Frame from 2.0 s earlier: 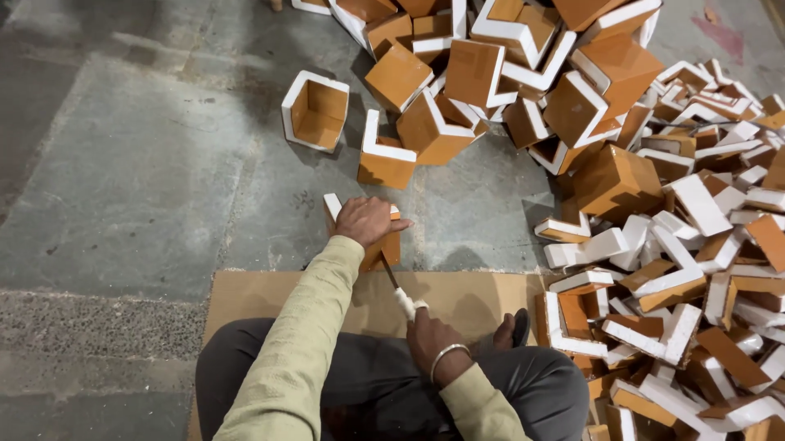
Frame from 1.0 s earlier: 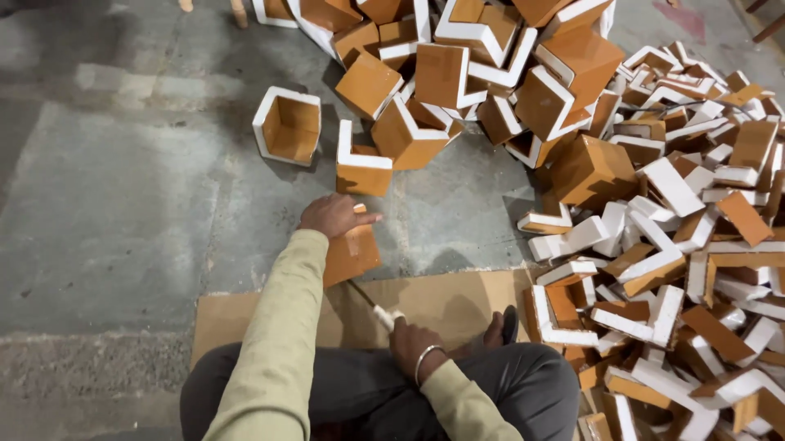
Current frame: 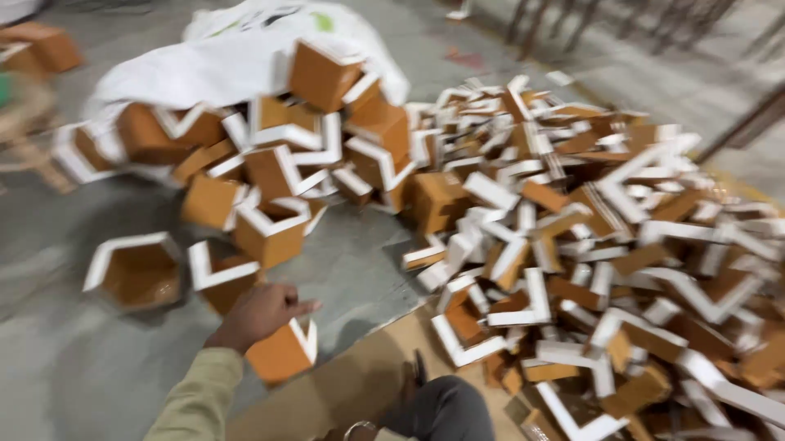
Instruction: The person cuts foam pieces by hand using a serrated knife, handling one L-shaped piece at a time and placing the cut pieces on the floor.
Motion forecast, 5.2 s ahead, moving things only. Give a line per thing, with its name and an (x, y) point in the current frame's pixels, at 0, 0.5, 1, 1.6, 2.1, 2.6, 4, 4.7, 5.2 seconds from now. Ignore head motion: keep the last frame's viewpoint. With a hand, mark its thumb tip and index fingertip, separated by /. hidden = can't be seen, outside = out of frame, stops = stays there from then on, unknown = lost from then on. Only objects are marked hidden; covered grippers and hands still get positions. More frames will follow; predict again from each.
serrated knife with white handle: outside outside (312, 417) (340, 345) (334, 340) (314, 355) (280, 378) stops
brown and white foam corner piece: (280, 347) outside outside stops
brown and white foam corner piece: (224, 276) (224, 276) (253, 259) (221, 355) (223, 381) (225, 385) (252, 385) (255, 383) (257, 380)
left hand: (320, 304)/(291, 311) (112, 383)/(95, 397) (284, 281)/(261, 248) (184, 385)/(203, 350) (246, 433)/(244, 396) (212, 373)/(191, 346) (255, 366)/(239, 353) (242, 363)/(244, 360) (243, 359)/(247, 357)
right hand: outside/(349, 429) outside (340, 434)/(344, 419) (353, 384)/(364, 374) (346, 375)/(359, 375) (332, 392)/(340, 381) (299, 413)/(309, 397) (298, 410)/(305, 389) (303, 410)/(313, 394)

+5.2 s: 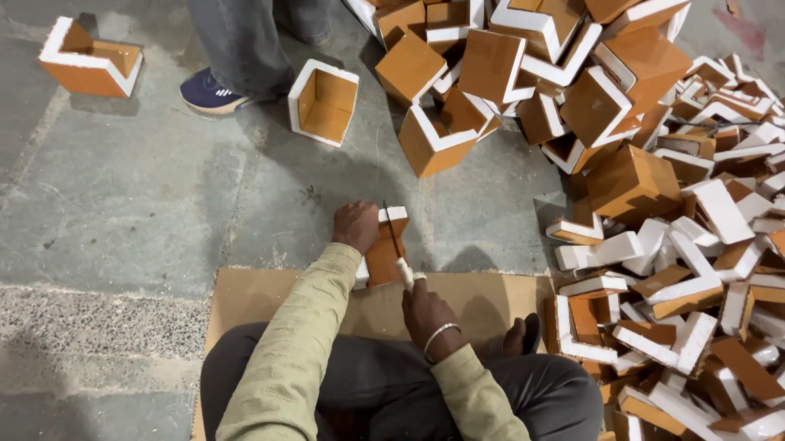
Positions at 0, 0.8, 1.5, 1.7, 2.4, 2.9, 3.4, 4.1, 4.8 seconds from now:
serrated knife with white handle: (400, 258) (385, 222) (391, 240) (390, 235) (400, 268) (404, 273) (402, 281) (391, 266) (399, 272)
brown and white foam corner piece: (380, 247) (380, 242) (382, 248) (382, 243) (386, 248) (389, 249) (390, 251) (380, 232) (380, 220)
left hand: (368, 223)/(370, 223) (382, 228)/(372, 219) (372, 223)/(373, 222) (372, 226)/(372, 224) (375, 229)/(376, 225) (375, 230)/(379, 224) (375, 228)/(378, 224) (365, 216)/(364, 207) (365, 206)/(356, 188)
right hand: (404, 292)/(415, 284) (388, 247)/(397, 248) (395, 262)/(402, 258) (394, 259)/(401, 255) (406, 285)/(413, 282) (406, 290)/(415, 289) (405, 300)/(415, 297) (395, 286)/(405, 283) (399, 290)/(409, 287)

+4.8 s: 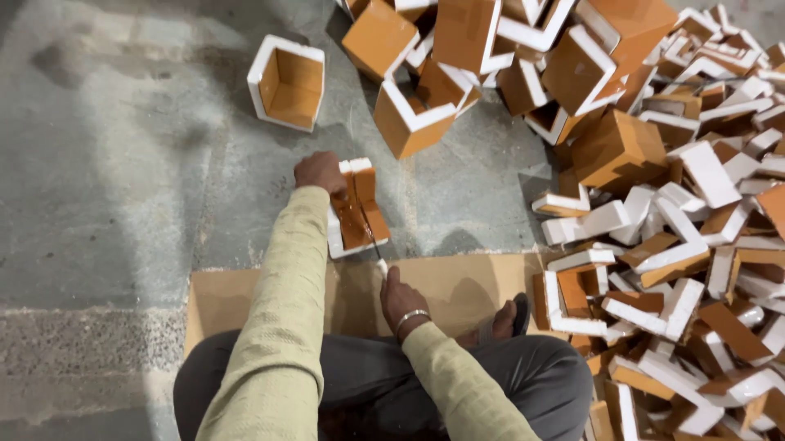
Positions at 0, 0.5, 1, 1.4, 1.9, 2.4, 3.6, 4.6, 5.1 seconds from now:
serrated knife with white handle: (380, 261) (393, 287) (396, 280) (389, 263) (374, 223) (377, 244) (369, 241) (389, 264) (404, 293)
brown and white foam corner piece: (356, 209) (353, 219) (346, 227) (348, 223) (347, 214) (344, 216) (346, 214) (366, 241) (366, 240)
left hand: (340, 194)/(328, 174) (338, 205)/(327, 189) (344, 162)/(329, 149) (356, 245)/(353, 226) (357, 233)/(356, 228) (356, 233)/(355, 227) (354, 236)/(354, 227) (406, 252)/(378, 221) (409, 246)/(379, 219)
right hand: (382, 280)/(392, 276) (398, 312)/(409, 307) (405, 311)/(417, 307) (396, 296)/(407, 284) (380, 251)/(390, 248) (383, 268)/(391, 263) (376, 254)/(381, 247) (396, 282)/(406, 279) (411, 317)/(420, 313)

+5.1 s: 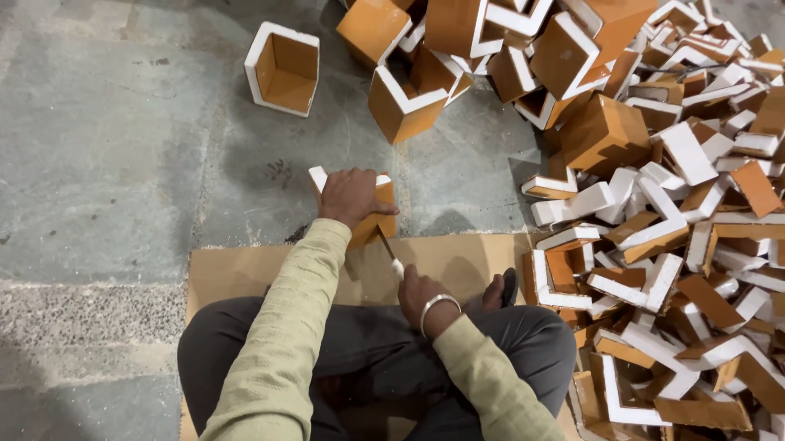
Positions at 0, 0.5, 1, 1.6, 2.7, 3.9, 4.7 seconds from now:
serrated knife with white handle: (395, 260) (399, 264) (397, 261) (433, 257) (408, 258) (397, 271) (452, 213)
brown and white foam corner piece: (356, 206) (355, 203) (357, 200) (355, 195) (380, 190) (166, 64) hidden
brown and white foam corner piece: (282, 70) (282, 70) (282, 70) (282, 70) (282, 70) (252, 8) (394, 181)
left hand: (398, 213)/(369, 188) (396, 204)/(369, 179) (394, 201)/(368, 174) (382, 195)/(360, 169) (416, 189)/(397, 166) (277, 65)/(263, 35) (418, 220)/(427, 204)
right hand: (402, 281)/(411, 278) (404, 285)/(414, 283) (404, 281)/(412, 279) (438, 289)/(449, 284) (419, 280)/(424, 275) (411, 298)/(420, 281) (445, 241)/(460, 232)

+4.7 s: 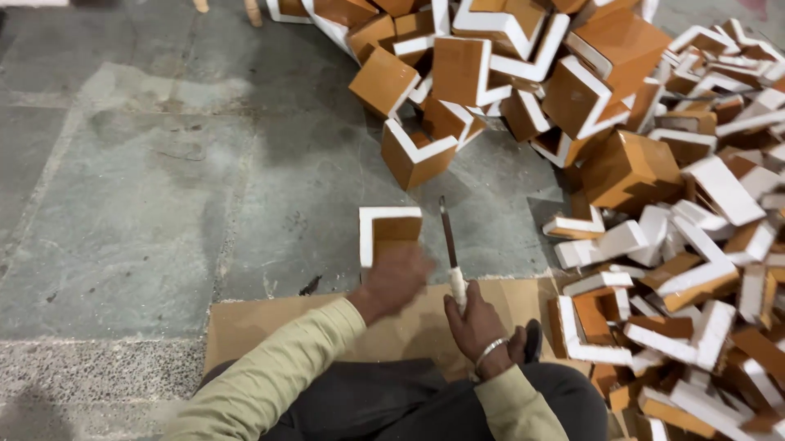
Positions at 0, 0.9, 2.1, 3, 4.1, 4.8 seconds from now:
serrated knife with white handle: (454, 267) (397, 268) (400, 276) (384, 239) (393, 260) (389, 255)
brown and white foam corner piece: (390, 239) (375, 267) (381, 269) stops
left hand: (419, 274)/(427, 259) (370, 266)/(340, 228) (375, 251)/(368, 240) (368, 244)/(369, 241) stops
right hand: (447, 297)/(464, 285) (399, 293)/(413, 290) (403, 305)/(418, 290) (388, 256)/(399, 252) (399, 282)/(408, 279) (396, 281)/(401, 278)

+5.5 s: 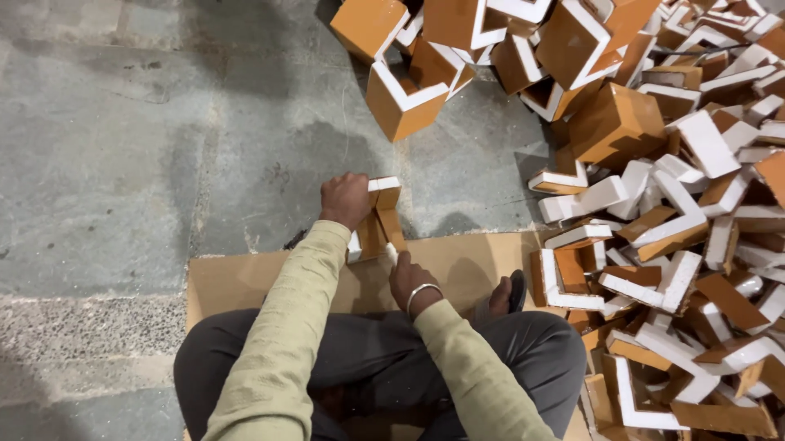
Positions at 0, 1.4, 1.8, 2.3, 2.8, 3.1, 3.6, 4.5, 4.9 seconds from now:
serrated knife with white handle: (388, 243) (393, 256) (394, 241) (390, 225) (381, 211) (396, 246) (395, 247) (385, 238) (390, 243)
brown and white foam corner piece: (374, 219) (363, 207) (363, 214) (358, 197) (357, 194) (359, 194) (361, 194) (368, 210) (372, 226)
left hand: (359, 193)/(362, 190) (349, 193)/(340, 179) (359, 182)/(353, 168) (368, 215)/(363, 207) (368, 211)/(365, 206) (364, 210)/(363, 207) (366, 209)/(367, 204) (377, 226)/(367, 211) (422, 226)/(388, 208)
right hand: (393, 266)/(403, 263) (402, 279)/(413, 276) (402, 269)/(415, 267) (397, 253)/(408, 251) (388, 239)/(397, 236) (401, 269)/(411, 263) (400, 266)/(410, 261) (386, 248)/(395, 246) (395, 262)/(405, 260)

